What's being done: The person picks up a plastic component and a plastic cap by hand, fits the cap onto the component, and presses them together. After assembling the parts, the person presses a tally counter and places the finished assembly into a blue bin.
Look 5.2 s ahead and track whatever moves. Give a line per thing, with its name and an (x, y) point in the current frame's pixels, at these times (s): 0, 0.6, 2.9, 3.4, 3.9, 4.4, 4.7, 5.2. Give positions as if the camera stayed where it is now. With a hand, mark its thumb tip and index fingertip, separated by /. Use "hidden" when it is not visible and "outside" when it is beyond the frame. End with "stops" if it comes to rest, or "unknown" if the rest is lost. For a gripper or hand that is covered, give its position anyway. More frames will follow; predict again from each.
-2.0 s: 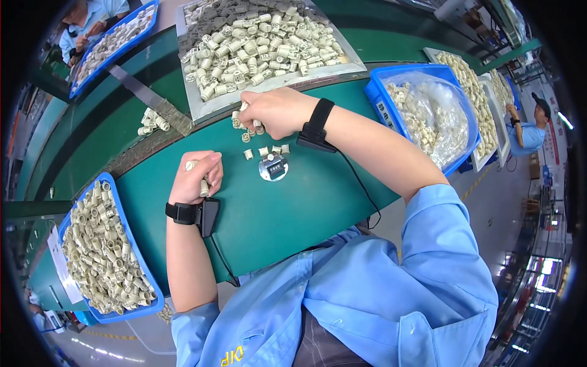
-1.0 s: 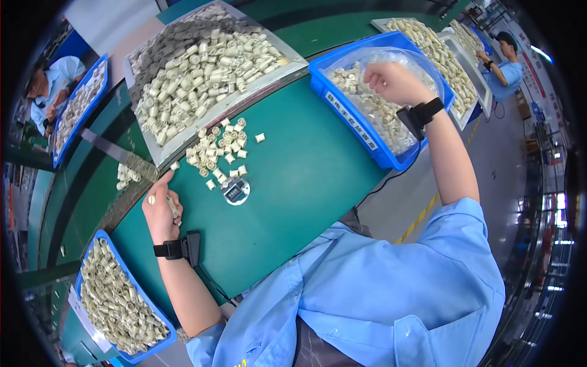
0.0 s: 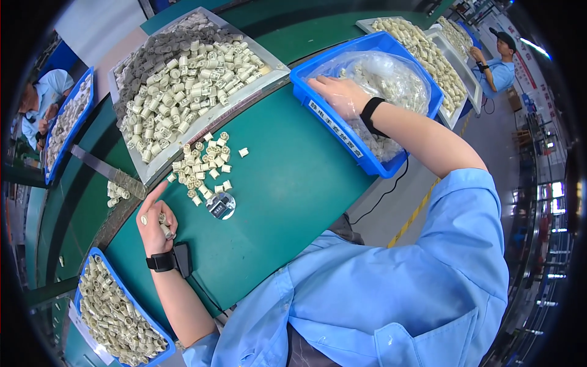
handful of cream plastic caps: hidden hidden hidden (352, 65) (215, 126) (191, 156) (191, 157) (197, 157)
left hand: (157, 200)/(164, 182) (157, 199)/(167, 187) (159, 202)/(168, 201) (159, 201)/(169, 200) (164, 201)/(173, 200) (167, 202)/(177, 197) (167, 202)/(176, 197) (164, 198)/(173, 193)
right hand: (320, 108)/(308, 86) (324, 97)/(310, 85) (324, 104)/(311, 93) (337, 75)/(340, 72) (209, 148)/(209, 143) (190, 167)/(184, 163) (194, 161)/(182, 163) (184, 143)/(173, 147)

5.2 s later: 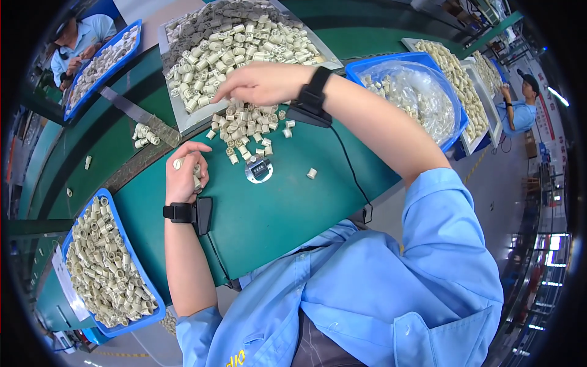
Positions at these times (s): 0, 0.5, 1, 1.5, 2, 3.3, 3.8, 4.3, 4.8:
handful of cream plastic assemblies: (194, 176) (190, 177) (193, 178) (188, 181) (177, 176) (188, 164) (266, 122) hidden hidden
cream plastic cap: (312, 173) (312, 173) (290, 133) (257, 110) (277, 104) (306, 79) (307, 79) (298, 81) (295, 86)
left hand: (197, 152)/(208, 149) (194, 152)/(203, 152) (196, 149)/(205, 149) (185, 144)/(192, 157) (156, 154)/(172, 157) (168, 147)/(176, 137) (236, 93)/(261, 106) outside outside
right hand: (239, 100)/(225, 103) (323, 178)/(317, 164) (293, 139)/(290, 129) (261, 111)/(254, 106) (279, 107)/(271, 102) (312, 79)/(300, 70) (313, 78)/(299, 72) (300, 80)/(291, 77) (296, 84)/(286, 83)

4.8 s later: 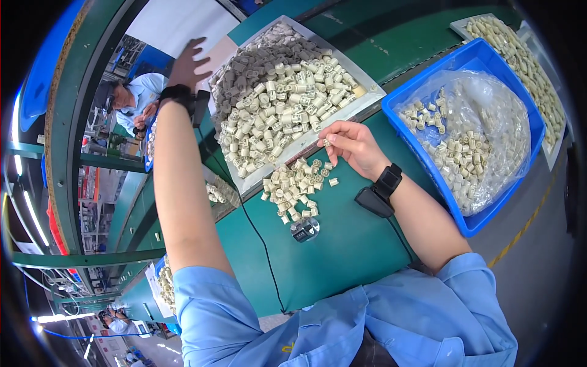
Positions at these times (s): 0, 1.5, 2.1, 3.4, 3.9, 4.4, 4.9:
cream plastic cap: (327, 142) (289, 227) (284, 237) (283, 242) (287, 239) (233, 228) hidden
cream cylindrical plastic component: hidden (282, 234) (279, 243) (278, 243) (281, 240) (240, 230) hidden
left hand: (205, 45)/(210, 44) (290, 236)/(282, 227) (285, 243)/(275, 232) (286, 241)/(279, 229) (289, 239)/(282, 228) (222, 224)/(237, 219) (200, 191)/(198, 192)
right hand: (330, 136)/(321, 136) (294, 229)/(284, 219) (292, 246)/(281, 228) (293, 248)/(285, 233) (296, 242)/(289, 231) (311, 222)/(290, 229) (320, 169)/(308, 166)

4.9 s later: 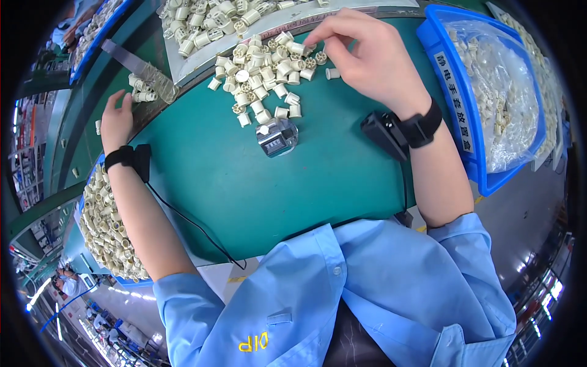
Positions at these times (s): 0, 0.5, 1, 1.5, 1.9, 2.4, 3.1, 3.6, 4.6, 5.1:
cream plastic cap: (328, 46) (329, 41) (329, 37) (282, 96) (273, 142) (260, 141) (263, 144) (215, 135) hidden hidden
cream cylindrical plastic component: hidden hidden (137, 79) (217, 120) (243, 147) (238, 147) (242, 150) (203, 141) hidden hidden
cream plastic cap: (317, 44) (317, 44) (317, 44) (317, 44) (317, 44) (317, 44) (317, 44) (317, 44) (317, 42) (315, 29)
left hand: (125, 91)/(123, 95) (132, 84)/(131, 89) (137, 66)/(132, 68) (212, 128)/(204, 111) (247, 169)/(241, 123) (250, 157)/(230, 130) (255, 154)/(234, 137) (203, 144)/(210, 121) (119, 92)/(117, 94) (119, 76)/(115, 79)
right hand: (324, 50)/(306, 41) (328, 50)/(322, 39) (328, 41)/(318, 29) (288, 97)/(261, 74) (270, 164)/(254, 129) (278, 147)/(268, 126) (279, 149)/(270, 129) (282, 131)/(253, 121) (322, 43)/(314, 31) (321, 40)/(320, 32)

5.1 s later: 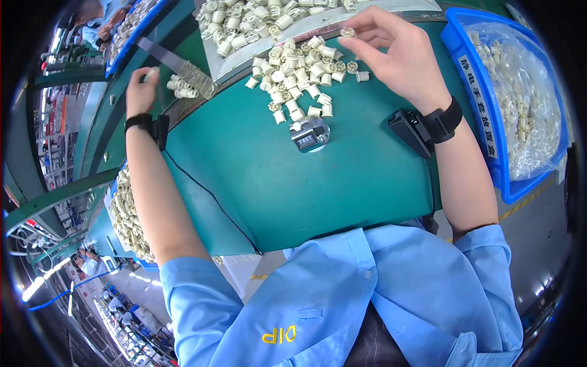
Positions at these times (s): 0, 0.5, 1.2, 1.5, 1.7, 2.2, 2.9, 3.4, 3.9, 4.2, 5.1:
cream plastic cap: (348, 33) (296, 110) (287, 128) (284, 138) (284, 137) (290, 133) hidden hidden hidden hidden hidden
cream cylindrical plastic component: (154, 71) (264, 127) (263, 143) (265, 147) (269, 147) (278, 143) hidden hidden hidden hidden hidden
cream plastic cap: (362, 76) (362, 76) (362, 76) (362, 76) (362, 76) (362, 76) (362, 76) (362, 76) (362, 76) (367, 71) (303, 136)
cream cylindrical plastic component: hidden hidden (170, 84) (170, 84) (170, 84) (170, 84) (170, 84) (170, 84) (170, 84) (162, 82) (279, 150)
left hand: (160, 69)/(155, 72) (272, 137)/(253, 109) (252, 152)/(266, 126) (232, 143)/(284, 133) (237, 140)/(291, 141) (254, 122)/(290, 148) (236, 115)/(261, 116) (167, 97)/(173, 93) (159, 78)/(151, 81) (162, 80)/(155, 87) (286, 151)/(270, 127)
right hand: (353, 44)/(351, 36) (307, 133)/(288, 102) (313, 150)/(297, 123) (307, 154)/(291, 129) (306, 152)/(292, 128) (312, 143)/(305, 132) (313, 119)/(305, 110) (333, 118)/(307, 121) (375, 83)/(364, 73) (369, 78)/(363, 66) (312, 150)/(294, 119)

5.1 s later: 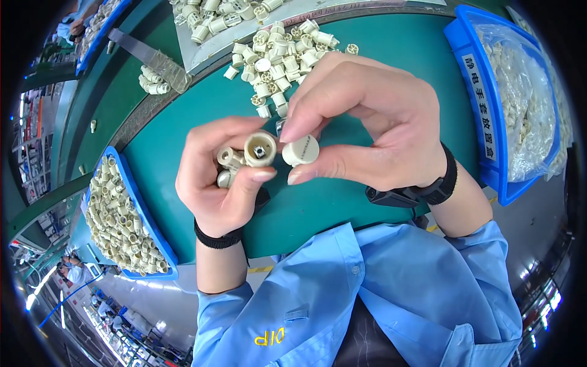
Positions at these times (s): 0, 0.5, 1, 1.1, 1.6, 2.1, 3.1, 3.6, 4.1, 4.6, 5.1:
cream plastic cap: (301, 150) (312, 150) (293, 152) (283, 142) (283, 152) (280, 147) (236, 182) (179, 127) hidden hidden hidden
cream cylindrical plastic component: (260, 150) (274, 166) (269, 163) (269, 163) (259, 159) (262, 157) (221, 180) (173, 136) hidden hidden hidden
left hand: (274, 162)/(252, 131) (277, 175)/(255, 147) (270, 166)/(246, 143) (271, 166)/(247, 143) (270, 161)/(245, 140) (265, 151)/(244, 136) (225, 189)/(222, 156) (152, 137)/(169, 116) unknown
right hand: (308, 162)/(287, 127) (304, 170)/(292, 147) (301, 160)/(293, 144) (302, 162)/(293, 146) (303, 161)/(294, 136) (296, 162)/(293, 139) (317, 153)/(280, 163) (323, 113)/(289, 120) (344, 39)/(323, 33) (338, 39)/(324, 38) (345, 45)/(335, 37)

